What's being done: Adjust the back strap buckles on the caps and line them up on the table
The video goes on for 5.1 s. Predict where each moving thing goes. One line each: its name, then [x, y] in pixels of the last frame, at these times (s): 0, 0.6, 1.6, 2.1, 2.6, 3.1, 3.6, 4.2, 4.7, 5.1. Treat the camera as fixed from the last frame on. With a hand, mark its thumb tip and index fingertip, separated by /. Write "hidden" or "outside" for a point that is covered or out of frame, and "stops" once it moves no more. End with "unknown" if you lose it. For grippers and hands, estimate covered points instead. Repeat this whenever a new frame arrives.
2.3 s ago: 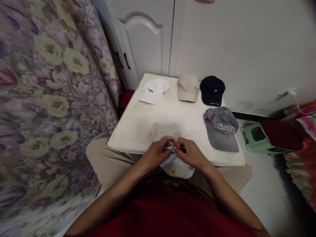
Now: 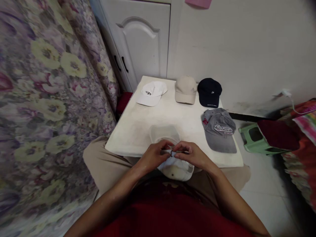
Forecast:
light blue polo cap: [173, 161] [172, 161] [172, 159] [173, 160] [172, 160] [172, 157] [172, 158] [176, 153] [173, 148] [173, 153]
left hand: [169, 155]/[174, 147] [169, 155]/[174, 149] [167, 153]/[173, 148] [170, 154]/[176, 151] [172, 154]/[171, 157] [171, 149]/[168, 155] [173, 155]/[171, 158] [176, 141]/[172, 146] [171, 117]/[168, 124] [167, 122]/[167, 127]
right hand: [175, 156]/[173, 153] [176, 153]/[175, 154] [176, 157]/[177, 155] [174, 158]/[175, 158] [173, 156]/[178, 159] [178, 155]/[180, 155] [174, 156]/[177, 157] [185, 136]/[184, 148] [194, 123]/[190, 131] [202, 118]/[197, 125]

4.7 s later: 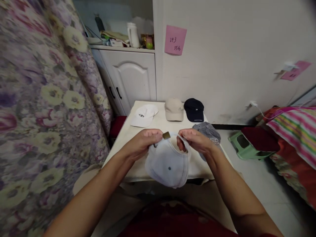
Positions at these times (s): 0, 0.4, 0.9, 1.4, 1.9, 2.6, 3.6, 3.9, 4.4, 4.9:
light blue polo cap: [168, 161] [169, 166] [170, 157] [176, 173] [172, 166] [172, 165] [172, 167] [174, 167] [176, 146] [176, 142]
left hand: [164, 136]/[162, 142] [161, 140]/[162, 145] [160, 134]/[161, 134] [172, 143]/[170, 148] [163, 144]/[168, 140] [156, 147]/[164, 148] [156, 150]/[164, 149] [162, 154]/[168, 153] [162, 132]/[161, 124] [167, 140]/[167, 136]
right hand: [181, 138]/[180, 146] [187, 134]/[185, 140] [183, 131]/[179, 135] [183, 146]/[178, 148] [187, 141]/[178, 144] [183, 153]/[179, 153] [182, 155]/[177, 155] [184, 156]/[182, 154] [191, 147]/[188, 142] [188, 145]/[186, 142]

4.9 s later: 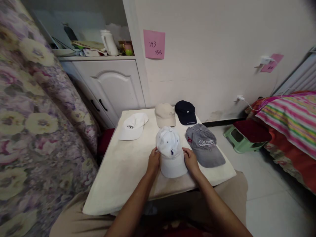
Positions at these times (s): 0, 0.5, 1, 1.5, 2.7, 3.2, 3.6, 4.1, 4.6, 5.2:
light blue polo cap: [170, 151] [171, 151] [171, 152] [168, 154] [170, 162] [171, 164] [167, 169] [168, 170] [168, 171] [167, 173]
left hand: [161, 151]/[160, 146] [160, 154]/[160, 150] [161, 159]/[157, 151] [156, 155]/[157, 154] [161, 156]/[167, 155] [160, 159]/[163, 157] [158, 164]/[161, 160] [158, 165]/[160, 161] [153, 162]/[155, 163] [152, 160]/[155, 161]
right hand: [184, 153]/[182, 149] [186, 154]/[185, 151] [185, 155]/[184, 151] [180, 151]/[176, 151] [185, 147]/[168, 146] [186, 143]/[169, 143] [178, 143]/[169, 143] [183, 141]/[177, 140] [184, 139]/[173, 141] [179, 149]/[174, 149]

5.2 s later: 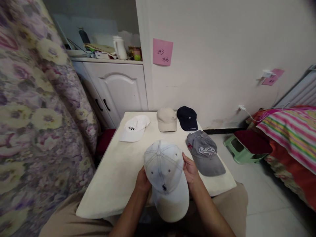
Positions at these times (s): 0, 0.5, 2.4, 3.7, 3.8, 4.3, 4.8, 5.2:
light blue polo cap: [167, 179] [167, 179] [171, 155] [172, 155] [172, 155] [170, 156] [161, 154] [161, 154]
right hand: [180, 154]/[175, 154] [183, 155]/[179, 153] [183, 154]/[183, 152] [178, 165]/[183, 153] [178, 165]/[184, 153] [186, 165]/[187, 163] [187, 166]/[188, 166] [187, 165]/[188, 166]

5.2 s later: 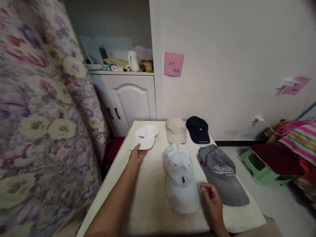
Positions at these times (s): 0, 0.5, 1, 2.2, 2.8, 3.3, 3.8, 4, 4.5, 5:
white CK cap: [144, 137] [135, 149] [144, 202] outside outside outside outside outside outside outside
left hand: [140, 144]/[141, 143] [135, 166]/[131, 157] outside/[148, 217] [140, 228]/[143, 215] [124, 217]/[137, 213] [118, 221]/[131, 216] outside outside outside outside
right hand: [202, 188]/[202, 188] [207, 196]/[203, 199] [171, 195]/[163, 174] [184, 211]/[170, 207] [183, 202]/[169, 199] [181, 210]/[172, 205] unknown

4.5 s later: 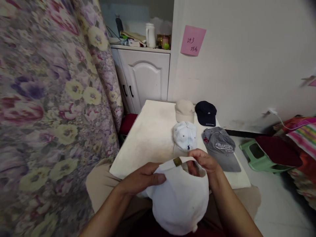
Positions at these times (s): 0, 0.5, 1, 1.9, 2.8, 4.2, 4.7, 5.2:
white CK cap: [179, 195] [178, 196] [176, 196] [174, 189] [172, 188] [175, 192] stops
left hand: [165, 179]/[174, 173] [168, 182]/[177, 177] [171, 172]/[168, 177] [172, 164]/[169, 168] [169, 162]/[170, 167] [171, 169]/[169, 173] [173, 172]/[171, 175] [171, 170]/[168, 176]
right hand: [198, 159]/[190, 165] [182, 168]/[183, 169] [181, 165]/[184, 169] [174, 166]/[170, 158] [174, 162]/[173, 159] [174, 170]/[174, 165] [174, 171]/[175, 166] [179, 156]/[181, 158]

